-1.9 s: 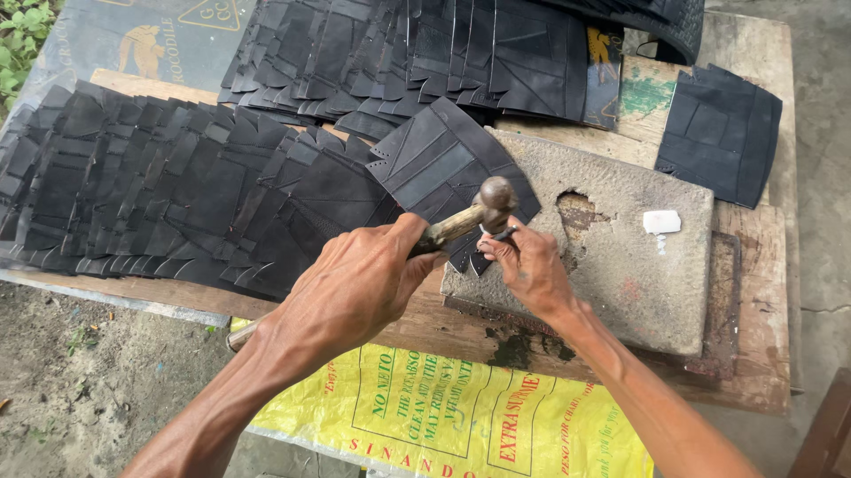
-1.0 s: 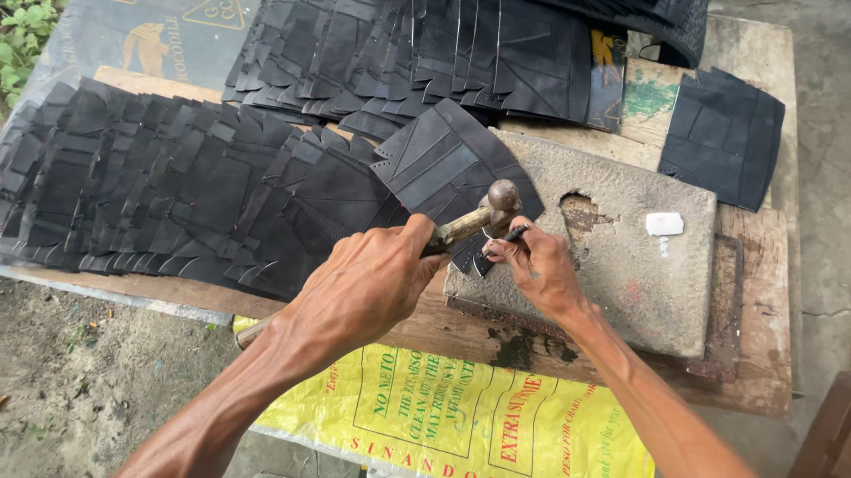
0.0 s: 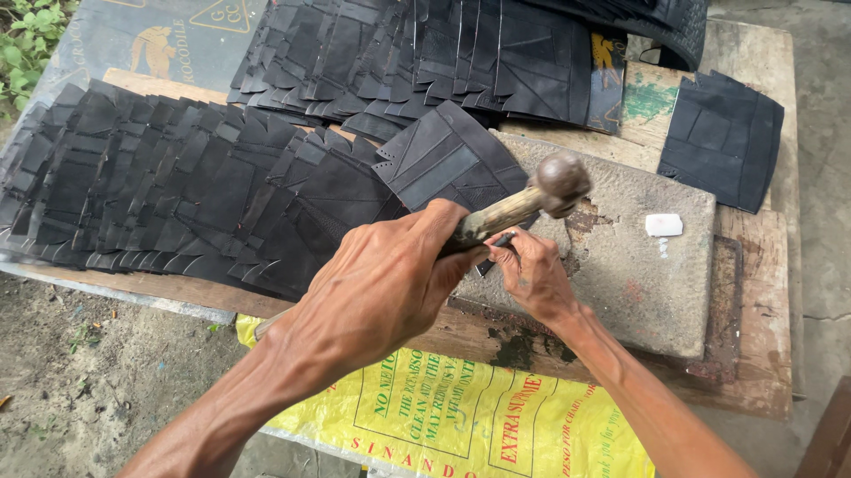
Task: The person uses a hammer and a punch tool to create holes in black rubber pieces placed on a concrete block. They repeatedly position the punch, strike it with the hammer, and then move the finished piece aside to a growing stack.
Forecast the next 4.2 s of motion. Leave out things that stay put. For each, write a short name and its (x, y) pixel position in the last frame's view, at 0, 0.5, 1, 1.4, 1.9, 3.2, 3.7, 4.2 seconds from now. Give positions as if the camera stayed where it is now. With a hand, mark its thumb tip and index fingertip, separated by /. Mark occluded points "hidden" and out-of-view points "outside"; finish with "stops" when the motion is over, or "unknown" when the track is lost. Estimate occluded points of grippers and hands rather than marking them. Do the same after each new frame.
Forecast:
ball-peen hammer: (495, 216) (475, 237) (466, 231) (479, 217) (460, 234) hidden hidden (362, 304)
metal hole punch: (500, 242) (503, 241) (507, 240) (502, 245) (502, 243) outside (780, 211) (717, 211)
black rubber piece: (449, 167) (449, 167) (449, 167) (449, 167) (449, 167) (828, 96) (739, 153) (725, 153)
left hand: (474, 258)/(440, 249) (455, 268)/(425, 263) (451, 264)/(420, 258) (461, 255)/(430, 244) (439, 268)/(414, 263) unknown
right hand: (491, 246)/(490, 244) (489, 249)/(487, 245) (494, 247)/(493, 247) (486, 252)/(486, 254) (487, 245)/(492, 249) (824, 160)/outside (760, 197)/(789, 193) (694, 206)/(693, 203)

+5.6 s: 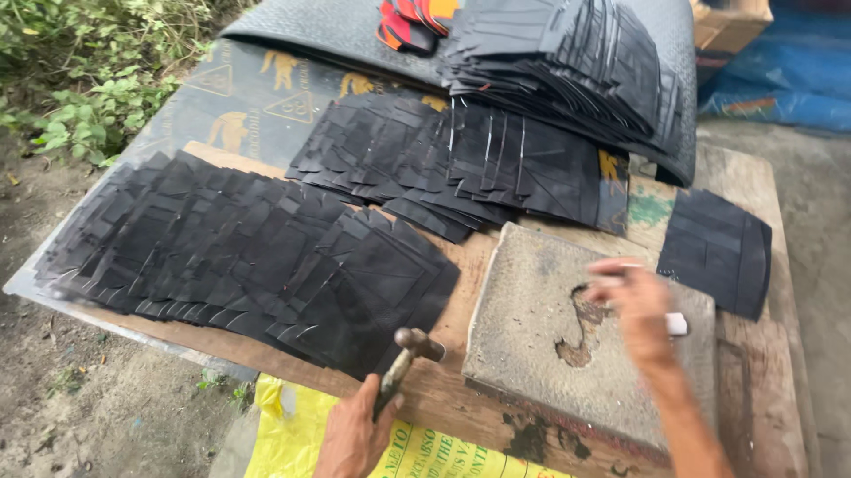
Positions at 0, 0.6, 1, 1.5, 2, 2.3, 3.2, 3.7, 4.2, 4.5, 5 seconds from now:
ball-peen hammer: (396, 374) (418, 391) (386, 368) (458, 289) (487, 292) (487, 300) (494, 294) (519, 292) (526, 304) (542, 306) (535, 315)
metal hole punch: hidden hidden (763, 96) (608, 249) (616, 353) (602, 345) (577, 327) (560, 325) (559, 326) (547, 327) (546, 334)
black rubber piece: (379, 295) (390, 277) (594, 225) (558, 298) (626, 278) stops
left hand: (396, 397)/(380, 393) (402, 419)/(401, 396) (398, 389)/(386, 391) (488, 323)/(464, 317) (515, 331)/(495, 318) (503, 328)/(491, 327) (504, 324)/(485, 332) (520, 320)/(489, 317) (524, 334)/(495, 325) (537, 336)/(513, 312) (522, 333)/(489, 334)
right hand: (606, 285)/(595, 276) (439, 251)/(456, 229) (639, 165)/(648, 138) (594, 255)/(569, 254) (604, 354)/(607, 346) (605, 343)/(598, 341) (563, 328)/(560, 331) (548, 330)/(544, 332) (547, 330)/(544, 331) (535, 333)/(536, 333) (537, 336)/(537, 330)

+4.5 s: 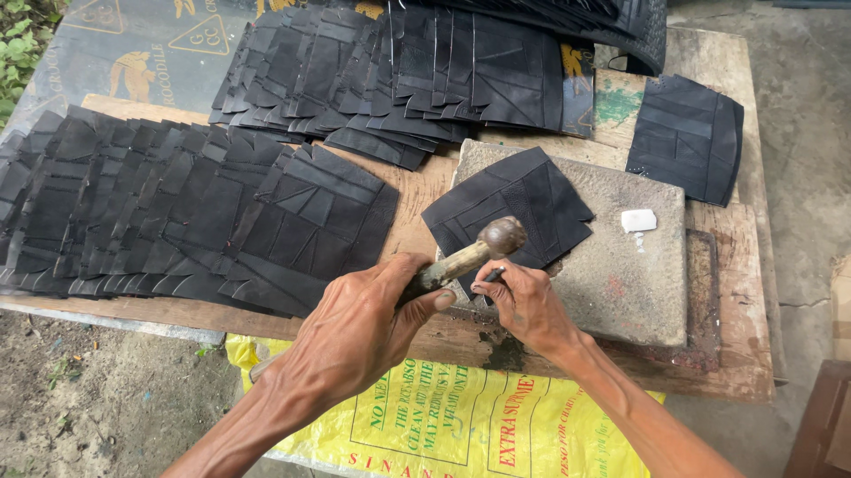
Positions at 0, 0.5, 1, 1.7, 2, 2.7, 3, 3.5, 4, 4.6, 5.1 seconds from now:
ball-peen hammer: (452, 266) (455, 273) (449, 265) (467, 258) (485, 222) (459, 253) (453, 254) (473, 244) (461, 263) (461, 262) (498, 250)
metal hole punch: (491, 276) (492, 282) (499, 267) (493, 273) (494, 272) (503, 266) (502, 261) (497, 269) (496, 270) (494, 274) (506, 266)
left hand: (447, 299)/(426, 276) (441, 295)/(412, 301) (435, 295)/(400, 300) (451, 294)/(418, 285) (481, 279)/(463, 238) (439, 285)/(418, 282) (437, 287)/(412, 285) (447, 287)/(422, 279) (442, 293)/(414, 299) (443, 294)/(409, 293) (471, 298)/(447, 275)
right hand: (479, 285)/(481, 284) (483, 287)/(484, 280) (490, 273)/(484, 270) (482, 279)/(484, 279) (487, 280)/(488, 282) (491, 270)/(491, 272) (494, 268)/(490, 269) (485, 275)/(489, 277) (493, 269)/(493, 265) (493, 264)/(489, 264) (491, 273)/(487, 273)

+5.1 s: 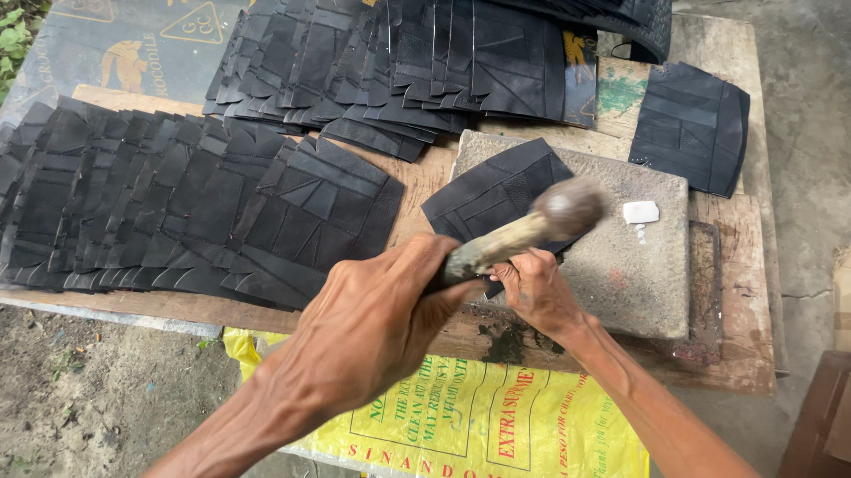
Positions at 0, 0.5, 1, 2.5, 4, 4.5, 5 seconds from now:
ball-peen hammer: (495, 246) (446, 262) (429, 272) (529, 223) (416, 221) (427, 230) (479, 226)
left hand: (467, 295)/(443, 271) (426, 298)/(404, 300) (407, 301)/(392, 309) (499, 277)/(483, 228) (406, 252)/(383, 261) (412, 266)/(387, 272) (469, 275)/(452, 236)
right hand: (490, 267)/(486, 267) (507, 250)/(506, 256) (509, 263)/(503, 264) (510, 269)/(505, 264) (492, 256)/(484, 260) (490, 257)/(485, 260) (483, 260)/(484, 261)

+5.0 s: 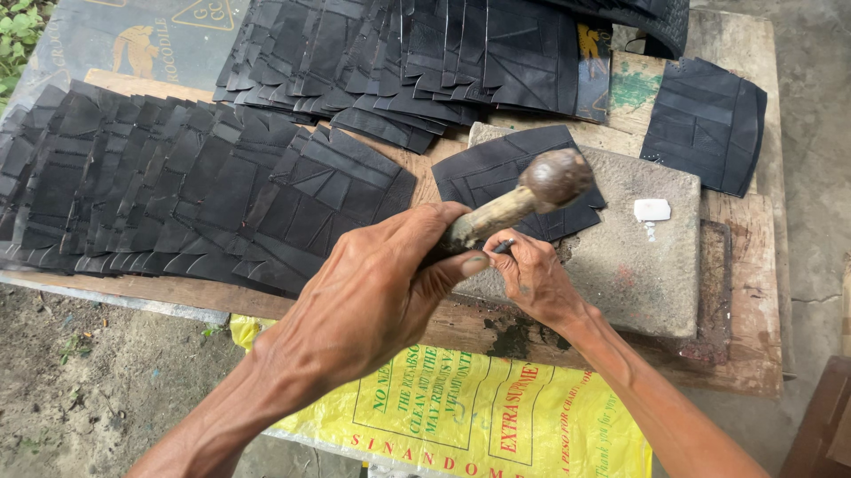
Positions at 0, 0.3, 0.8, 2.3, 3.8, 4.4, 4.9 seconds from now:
ball-peen hammer: (489, 218) (492, 230) (466, 236) (465, 226) (451, 233) (315, 96) (328, 108)
metal hole punch: (501, 247) (503, 246) (505, 245) (519, 235) (544, 218) (529, 261) (519, 321)
black rubber piece: (505, 173) (505, 173) (505, 173) (505, 173) (505, 173) (392, 117) (435, 132)
left hand: (478, 267)/(461, 227) (467, 269)/(446, 264) (453, 266)/(419, 267) (448, 259)/(415, 259) (437, 267)/(419, 267) (360, 137)/(341, 134) (381, 143)/(358, 135)
right hand: (490, 253)/(491, 254) (489, 254)/(493, 253) (500, 240)/(495, 237) (505, 234)/(501, 237) (539, 207)/(535, 215) (538, 247)/(545, 262) (499, 335)/(497, 335)

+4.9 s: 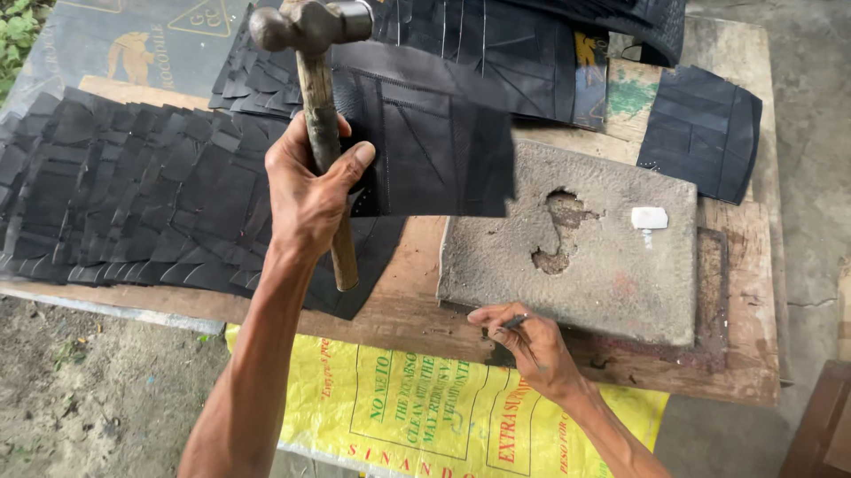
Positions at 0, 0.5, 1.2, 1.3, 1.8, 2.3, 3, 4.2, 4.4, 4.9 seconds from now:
ball-peen hammer: (319, 113) (346, 133) (430, 130) (433, 126) (413, 158) (413, 193) (417, 187) (444, 222) (453, 222) (476, 226)
metal hole punch: (512, 321) (537, 285) (522, 230) (508, 227) (511, 223) (506, 224) (504, 230) (501, 231) hidden hidden
black rubber piece: (423, 135) (449, 156) (461, 179) (460, 178) (466, 168) (459, 170) (480, 153) stops
worn gray slab: (572, 239) (581, 223) stops
left hand: (372, 147)/(349, 139) (387, 160)/(369, 147) (399, 145)/(420, 122) (403, 144)/(424, 116) (412, 185)/(403, 183) (449, 219)/(419, 214) (421, 204)/(395, 205) (446, 243)/(419, 246) (454, 242)/(430, 239) (471, 242)/(443, 241)
right hand: (492, 336)/(491, 336) (519, 289)/(512, 288) (511, 232)/(504, 233) (498, 229)/(492, 232) (499, 224)/(493, 226) (496, 225)/(491, 229) (493, 237)/(490, 239) (489, 237)/(483, 233) (485, 239)/(485, 240) (494, 241)/(495, 239)

